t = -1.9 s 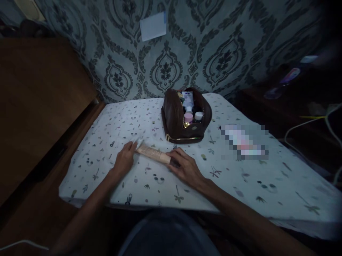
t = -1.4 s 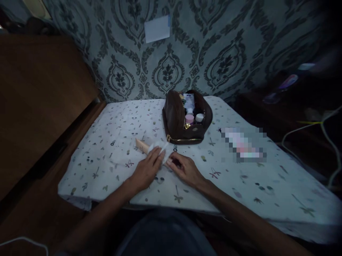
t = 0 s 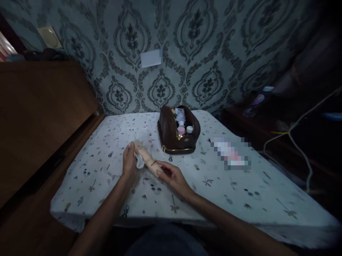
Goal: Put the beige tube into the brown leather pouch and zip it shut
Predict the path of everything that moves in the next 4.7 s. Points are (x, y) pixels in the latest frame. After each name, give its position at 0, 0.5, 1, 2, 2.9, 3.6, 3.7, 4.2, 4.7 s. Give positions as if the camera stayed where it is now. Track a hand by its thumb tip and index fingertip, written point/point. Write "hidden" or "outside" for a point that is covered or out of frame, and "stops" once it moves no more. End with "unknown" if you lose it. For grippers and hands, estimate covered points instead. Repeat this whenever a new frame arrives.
beige cosmetic tube: (149, 161) (142, 148) (155, 150) (182, 151) (193, 122) (188, 96) (188, 105) (183, 123) (181, 121)
white tissue wipe: (138, 156) (149, 185) (153, 179) (149, 169) (180, 106) (187, 86) (190, 97) (182, 116) (173, 111)
left hand: (135, 141)/(137, 145) (154, 161)/(150, 159) (156, 166)/(153, 172) (162, 148)/(157, 149) (196, 95)/(186, 101) (197, 90)/(191, 85) (196, 104)/(192, 99) (180, 117)/(183, 119) (179, 113)/(176, 111)
right hand: (157, 170)/(154, 162) (151, 172)/(148, 161) (156, 164)/(154, 161) (202, 149)/(199, 139) (195, 130)/(196, 116) (187, 110)/(184, 107) (187, 110)/(183, 109) (190, 116)/(183, 116) (185, 119)/(182, 120)

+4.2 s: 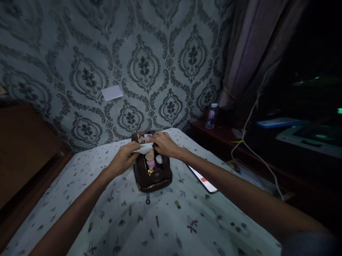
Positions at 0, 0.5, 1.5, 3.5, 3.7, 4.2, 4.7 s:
white tissue wipe: (144, 148) (135, 144) (119, 145) (90, 175) stops
left hand: (140, 152)/(145, 152) (138, 147)/(138, 143) (123, 147)/(123, 145) (138, 127)/(140, 126) (140, 130)/(142, 126) (139, 141)/(144, 135) (148, 155)/(146, 145)
right hand: (154, 145)/(149, 145) (150, 150)/(148, 150) (142, 142)/(146, 143) unknown

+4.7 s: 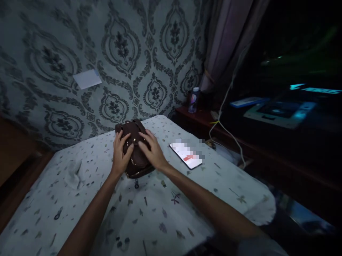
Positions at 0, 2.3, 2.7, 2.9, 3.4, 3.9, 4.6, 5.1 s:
left hand: (133, 143)/(131, 134) (122, 120)/(120, 121) (127, 118)/(126, 118) (133, 117)/(131, 118) (126, 109)/(127, 116) (123, 115)/(120, 121) unknown
right hand: (139, 142)/(138, 132) (133, 157)/(136, 139) (133, 157)/(136, 139) (132, 158)/(135, 140) (135, 155)/(136, 139) stops

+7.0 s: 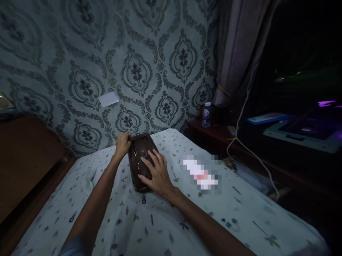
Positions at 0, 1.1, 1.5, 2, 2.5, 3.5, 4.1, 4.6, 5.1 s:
left hand: (129, 141)/(132, 139) (146, 134)/(144, 137) (145, 136)/(142, 140) (133, 140)/(134, 141) (132, 148)/(134, 150) (145, 142)/(144, 145) (136, 152)/(137, 147) (132, 154)/(136, 153) (132, 153)/(135, 153)
right hand: (140, 174)/(141, 159) (140, 173)/(145, 156) (140, 172)/(145, 156) (140, 172)/(144, 156) (139, 174)/(144, 155) (143, 175)/(150, 155) (147, 173)/(155, 153) (144, 175)/(157, 153) (144, 175)/(155, 153)

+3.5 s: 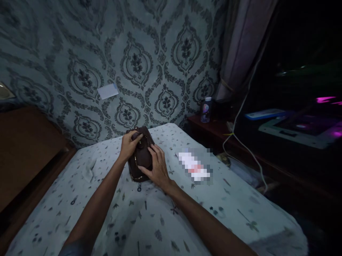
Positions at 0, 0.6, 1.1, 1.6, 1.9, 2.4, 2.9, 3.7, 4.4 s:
left hand: (142, 134)/(142, 137) (133, 144)/(134, 139) (129, 146)/(133, 145) (129, 145)/(133, 145) (134, 143)/(138, 139) (148, 142)/(149, 141) (148, 136)/(145, 140) stops
right hand: (139, 165)/(146, 147) (143, 163)/(151, 145) (140, 166)/(153, 145) (140, 165)/(152, 145) (140, 165)/(149, 146) (150, 159)/(146, 148) (146, 160)/(149, 147) (144, 162)/(145, 150) (152, 159)/(146, 154)

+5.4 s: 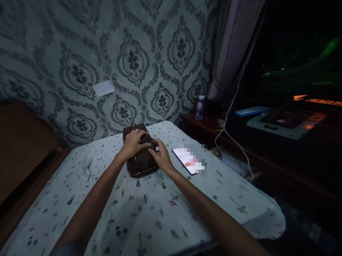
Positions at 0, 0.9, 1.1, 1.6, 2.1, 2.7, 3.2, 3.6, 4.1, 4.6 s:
left hand: (149, 142)/(148, 135) (145, 149)/(147, 135) (146, 148)/(147, 135) (144, 132)/(143, 136) (145, 132)/(141, 138) (147, 137)/(146, 139) (130, 137)/(129, 141) (126, 136)/(129, 138) (127, 136)/(129, 138) (128, 145)/(129, 139)
right hand: (150, 149)/(151, 139) (147, 155)/(153, 140) (146, 155)/(153, 141) (146, 157)/(147, 146) (145, 159)/(144, 147) (145, 159)/(145, 147) (140, 162)/(132, 153) (142, 162)/(132, 156) (134, 159)/(129, 149) (136, 158)/(132, 151)

